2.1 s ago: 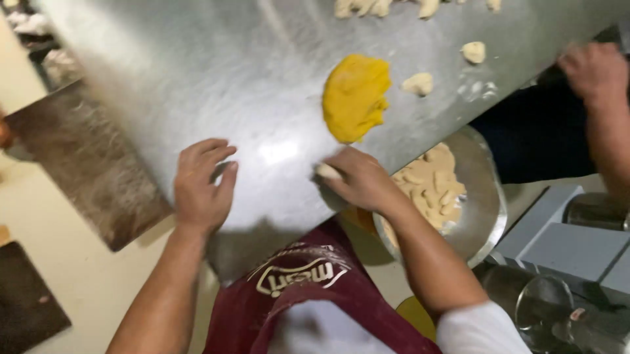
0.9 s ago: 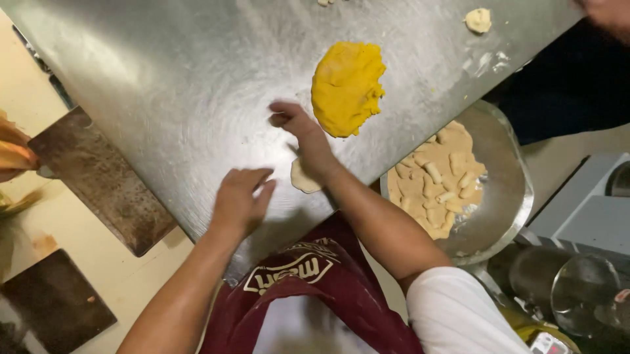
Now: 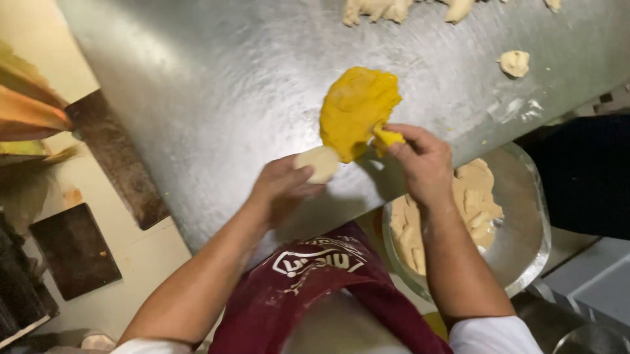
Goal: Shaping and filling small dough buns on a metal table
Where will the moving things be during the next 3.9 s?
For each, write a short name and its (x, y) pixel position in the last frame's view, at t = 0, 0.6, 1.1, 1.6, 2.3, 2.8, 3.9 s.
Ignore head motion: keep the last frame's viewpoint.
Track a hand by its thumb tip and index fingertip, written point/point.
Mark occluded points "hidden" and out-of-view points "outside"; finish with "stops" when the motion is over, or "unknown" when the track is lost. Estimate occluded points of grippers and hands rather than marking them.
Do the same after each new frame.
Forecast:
pale dough piece: (317, 163) (288, 171) (283, 163) (287, 150) (286, 153) (289, 162) (283, 164)
small bit of yellow filling: (388, 138) (284, 168) hidden hidden hidden hidden hidden
left hand: (311, 167)/(317, 159) (294, 181)/(289, 152) (285, 168)/(280, 154) (302, 200)/(293, 171) (273, 207)/(280, 179) (262, 218)/(275, 191) (274, 197)/(276, 168)
right hand: (384, 145)/(388, 127) (303, 181)/(301, 169) (292, 165)/(288, 159) (291, 139)/(277, 119) (283, 185)/(289, 172) (285, 206)/(285, 194) (281, 181)/(281, 166)

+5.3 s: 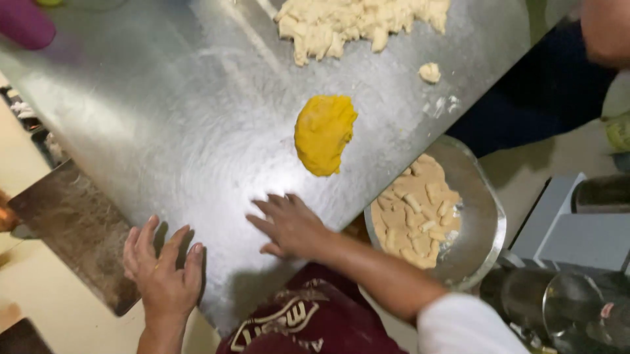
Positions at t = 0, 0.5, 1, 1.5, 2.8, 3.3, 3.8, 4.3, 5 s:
pale dough ball: (429, 73) (427, 68) (271, 195) (265, 204) (307, 183) (290, 176) (270, 190) (267, 174) (262, 166)
small bit of yellow filling: hidden hidden hidden hidden (313, 175) (293, 181) hidden hidden hidden
left hand: (198, 244)/(190, 230) (258, 168)/(253, 154) (202, 204)/(193, 190) (259, 212)/(246, 199) (303, 165)/(309, 164) (303, 190)/(283, 163) (277, 190)/(268, 179) (295, 209)/(276, 181) (270, 215)/(269, 193)
right hand: (258, 238)/(251, 211) (426, 75)/(432, 62) (300, 181)/(292, 165) (275, 129)/(252, 120) (321, 170)/(312, 157) (312, 193)/(303, 173) (281, 187)/(273, 176) (278, 163)/(259, 139) (263, 176)/(264, 160)

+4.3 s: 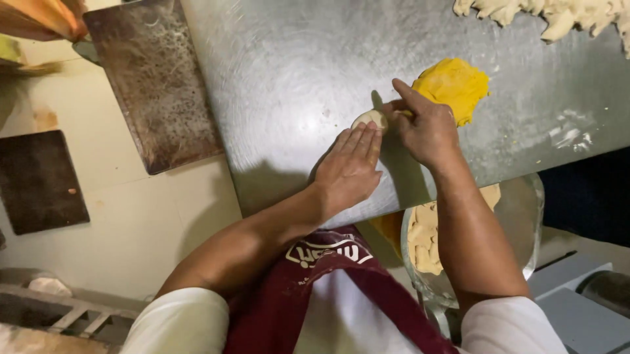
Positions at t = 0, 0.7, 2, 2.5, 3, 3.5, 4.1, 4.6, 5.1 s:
pale dough ball: (370, 122) (372, 111) (377, 111) (370, 129) (357, 132) (408, 175) (460, 219) (461, 227) hidden
heap of crumb-coated dough rolls: (438, 234) (438, 234) (438, 234) (438, 234) (438, 234) (438, 234) (438, 234) (498, 232) (474, 215)
left hand: (381, 171)/(380, 135) (365, 167)/(370, 143) (363, 144)/(371, 125) (356, 161)/(362, 135) (348, 159)/(348, 140) (327, 139)/(334, 109) (418, 235)/(424, 235) (463, 198)/(442, 196) (467, 188)/(444, 178)
right hand: (392, 117)/(389, 80) (372, 122)/(378, 105) (366, 141)/(376, 122) (362, 155)/(367, 137) (370, 142)/(367, 138) (334, 133)/(366, 101) (483, 228)/(496, 213) (482, 263)/(483, 259) (481, 235)/(485, 237)

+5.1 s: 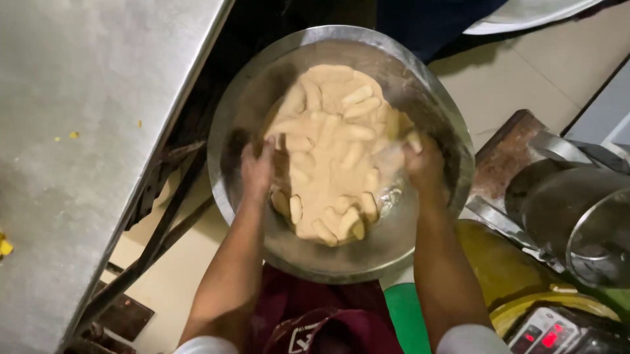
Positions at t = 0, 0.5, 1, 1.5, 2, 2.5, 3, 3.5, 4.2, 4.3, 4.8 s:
heap of crumb-coated dough rolls: (337, 152) (338, 161) (329, 169) (327, 162) (327, 162) hidden hidden hidden hidden hidden hidden
left hand: (278, 141)/(263, 141) (309, 131)/(315, 134) (203, 312)/(224, 263) outside outside outside outside outside outside outside outside
right hand: (393, 150)/(405, 147) (368, 148)/(381, 138) (373, 171)/(376, 153) (246, 205)/(264, 177) outside outside outside outside outside outside outside

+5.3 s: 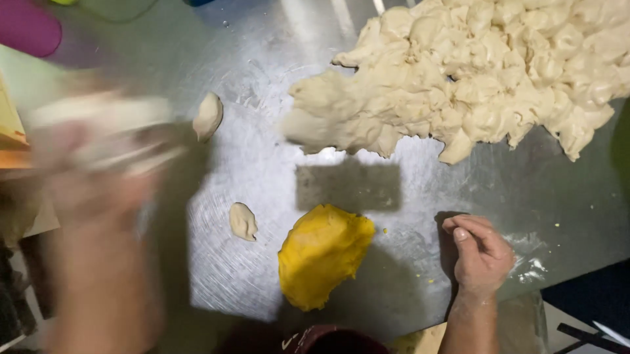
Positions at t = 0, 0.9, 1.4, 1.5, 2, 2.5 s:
rounded dough lump: (108, 123) (224, 178) stops
ragged dough lump: hidden (333, 102) outside (63, 325) (179, 237) (179, 237)
stretched dough clump: hidden hidden (317, 155) (317, 155) (324, 141) (338, 138)
left hand: (207, 115)/(202, 90) (352, 117)/(327, 103) outside (53, 307)/(73, 305) (323, 138)/(296, 137) (322, 140)/(315, 95)
right hand: (456, 225)/(453, 222) (436, 214)/(435, 211) (448, 220)/(445, 215) (449, 220)/(446, 214) (407, 172)/(403, 164) (340, 135)/(331, 115)

